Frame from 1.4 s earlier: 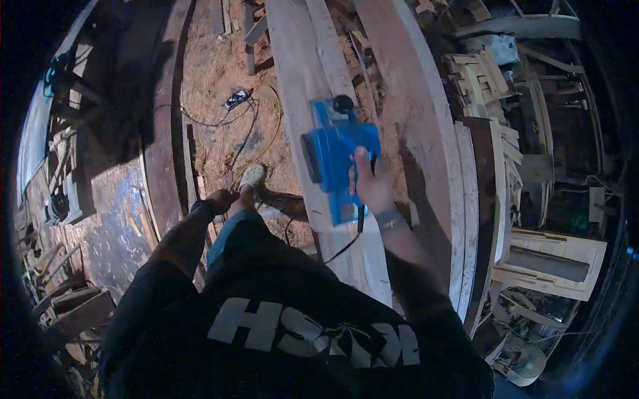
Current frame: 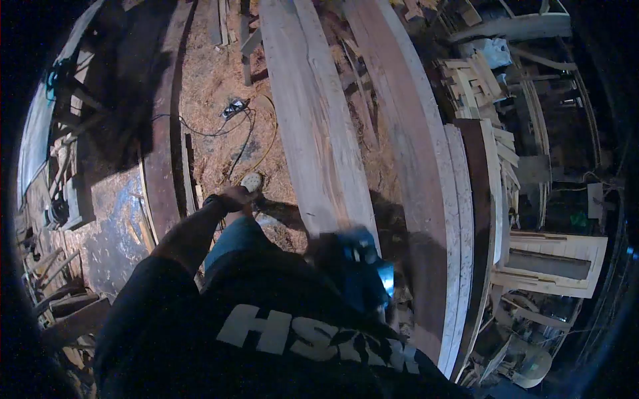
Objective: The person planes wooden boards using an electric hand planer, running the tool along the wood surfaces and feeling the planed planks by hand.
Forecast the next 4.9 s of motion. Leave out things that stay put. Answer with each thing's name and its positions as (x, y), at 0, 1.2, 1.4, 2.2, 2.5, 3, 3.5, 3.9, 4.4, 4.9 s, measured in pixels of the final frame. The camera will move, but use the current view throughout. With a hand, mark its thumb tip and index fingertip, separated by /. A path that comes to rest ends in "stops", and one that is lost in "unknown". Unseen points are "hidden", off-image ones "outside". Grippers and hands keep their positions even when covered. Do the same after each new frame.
blue electric hand planer: (357, 271) (304, 66) (294, 33) (364, 268) (359, 234) (329, 120) (301, 26) (327, 120) (359, 227) (322, 104)
left hand: (255, 198)/(246, 197) (222, 201)/(226, 198) (211, 212)/(213, 218) (251, 193)/(244, 193) (226, 204)/(216, 207) (229, 198)/(234, 197) (198, 212)/(194, 218) (219, 200)/(222, 191) (275, 139)/(293, 153) (240, 186)/(239, 187)
right hand: (377, 296)/(374, 290) (313, 40)/(315, 58) (301, 5)/(302, 23) (380, 302)/(386, 291) (378, 259)/(377, 251) (341, 102)/(340, 119) outside/(308, 16) (342, 110)/(336, 122) (375, 252)/(375, 244) (334, 89)/(333, 106)

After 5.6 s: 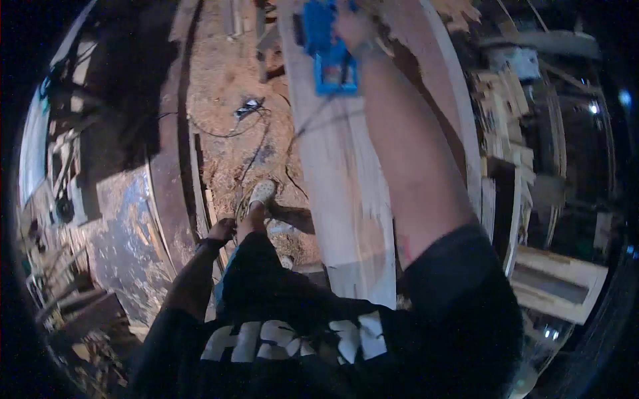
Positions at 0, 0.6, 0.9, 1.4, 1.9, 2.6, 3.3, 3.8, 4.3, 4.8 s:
blue electric hand planer: (327, 35) (376, 306) (373, 341) (374, 260) (361, 167) (320, 6) (374, 254) (339, 93) (320, 21) outside
left hand: (235, 225)/(235, 223) (249, 218)/(252, 217) (274, 234)/(272, 232) (248, 209)/(243, 211) (247, 183)/(251, 185) (213, 160)/(218, 161) (236, 199)/(235, 196) (227, 150)/(225, 163) (205, 189)/(206, 187) (210, 167)/(210, 166)
right hand: (332, 6)/(333, 26) (387, 329)/(391, 316) (383, 365)/(386, 353) (384, 287)/(386, 271) (375, 172)/(371, 183) outside (383, 276)/(383, 264) (354, 80)/(355, 97) outside/(332, 9) outside

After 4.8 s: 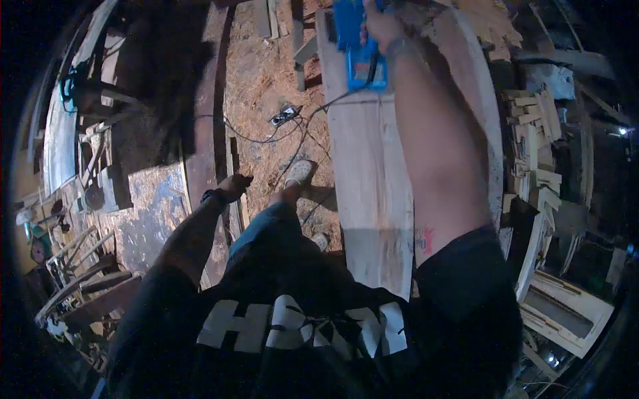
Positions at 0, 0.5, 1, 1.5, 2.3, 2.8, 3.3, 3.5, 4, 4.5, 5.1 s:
blue electric hand planer: (357, 30) (394, 257) (376, 115) (359, 42) (367, 56) (375, 53) stops
long pale wooden plank: (377, 234) (377, 234) (377, 234) (377, 234) (377, 234) (377, 234) (377, 234) (387, 314) (375, 319) stops
left hand: (248, 183)/(248, 181) (280, 193)/(277, 194) (261, 183)/(263, 181) (247, 186)/(249, 191) (267, 120)/(272, 118) (331, 85)/(318, 87) (429, 181)/(424, 170) (434, 209)/(434, 195) (420, 190)/(415, 175) (423, 187)/(420, 173) (425, 199)/(423, 184)
right hand: (365, 11)/(369, 21) (399, 280)/(401, 270) (392, 99)/(390, 115) (365, 6)/(368, 28) (378, 45)/(394, 46) (415, 263)/(414, 261) (344, 316)/(345, 316) (325, 327)/(326, 329) (338, 344)/(338, 343) (411, 306)/(415, 308) (398, 291)/(397, 291)

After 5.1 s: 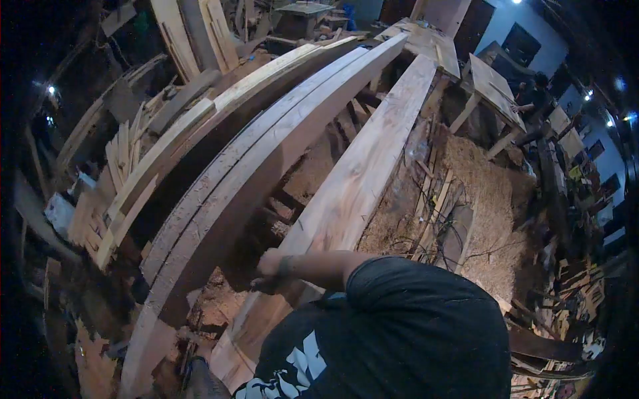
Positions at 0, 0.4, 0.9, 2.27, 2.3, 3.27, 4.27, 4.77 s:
long pale wooden plank: (315, 239) (311, 246) (286, 286) (298, 283) (298, 286) (294, 301) (282, 379) (282, 379)
left hand: (204, 326)/(201, 329) (221, 323)/(216, 322) (231, 324)/(227, 327) (239, 327)/(236, 335) (239, 327)/(236, 334) outside/(175, 392) outside outside
right hand: (266, 278)/(269, 272) (278, 259)/(285, 246) (281, 251)/(283, 242) (280, 266)/(279, 255) (279, 266)/(279, 255) (282, 263)/(284, 253) outside outside

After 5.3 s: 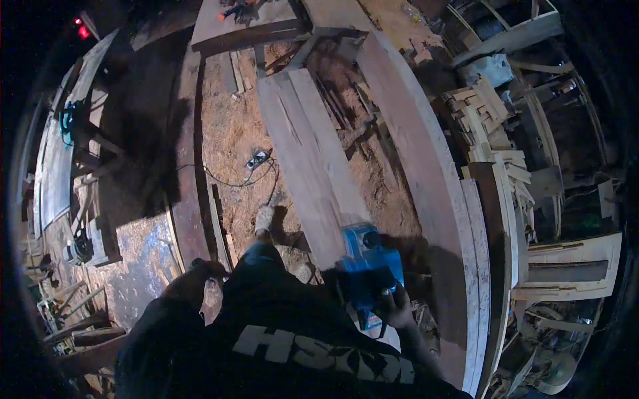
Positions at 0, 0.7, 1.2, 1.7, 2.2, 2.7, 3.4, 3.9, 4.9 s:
blue electric hand planer: (369, 273) (340, 189) (362, 257) (311, 134) (285, 78) (344, 205) (298, 99) (307, 123) (289, 89)
left hand: (215, 272)/(210, 274) (280, 131)/(293, 112) (267, 142)/(272, 137) (232, 250)/(222, 250) (223, 253)/(221, 253) (227, 235)/(231, 235) (225, 241)/(229, 239) (214, 245)/(215, 247) (223, 248)/(223, 250)
right hand: (382, 290)/(380, 277) (346, 194)/(346, 194) (373, 277)/(372, 264) (306, 114)/(314, 127) (274, 49)/(282, 62) (353, 205)/(352, 210) (295, 69)/(301, 85) (314, 99)/(311, 111) (291, 57)/(292, 74)

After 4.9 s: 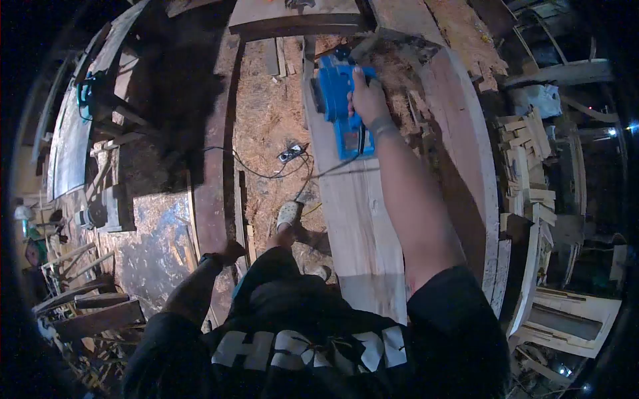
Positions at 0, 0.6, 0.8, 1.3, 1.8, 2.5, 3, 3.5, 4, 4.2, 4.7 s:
blue electric hand planer: (341, 98) (379, 227) (387, 286) (353, 143) (338, 86) (393, 303) (352, 149) (334, 79) (387, 307) (389, 316) (362, 170)
left hand: (244, 252)/(244, 253) (248, 238)/(250, 238) (262, 248)/(262, 246) (242, 248)/(246, 247) (238, 249)/(236, 251) (262, 250)/(262, 248) (244, 248)/(249, 247) (232, 258)/(231, 258) (256, 252)/(254, 250) (267, 255)/(271, 252) (244, 246)/(243, 245)
right hand: (354, 69)/(352, 90) (396, 239)/(390, 238) (397, 311)/(401, 296) (368, 123)/(364, 140) (345, 58)/(344, 77) (398, 327)/(407, 311) (363, 129)/(361, 144) (339, 51)/(339, 72) (400, 320)/(396, 314) (401, 339)/(402, 328) (376, 154)/(369, 174)

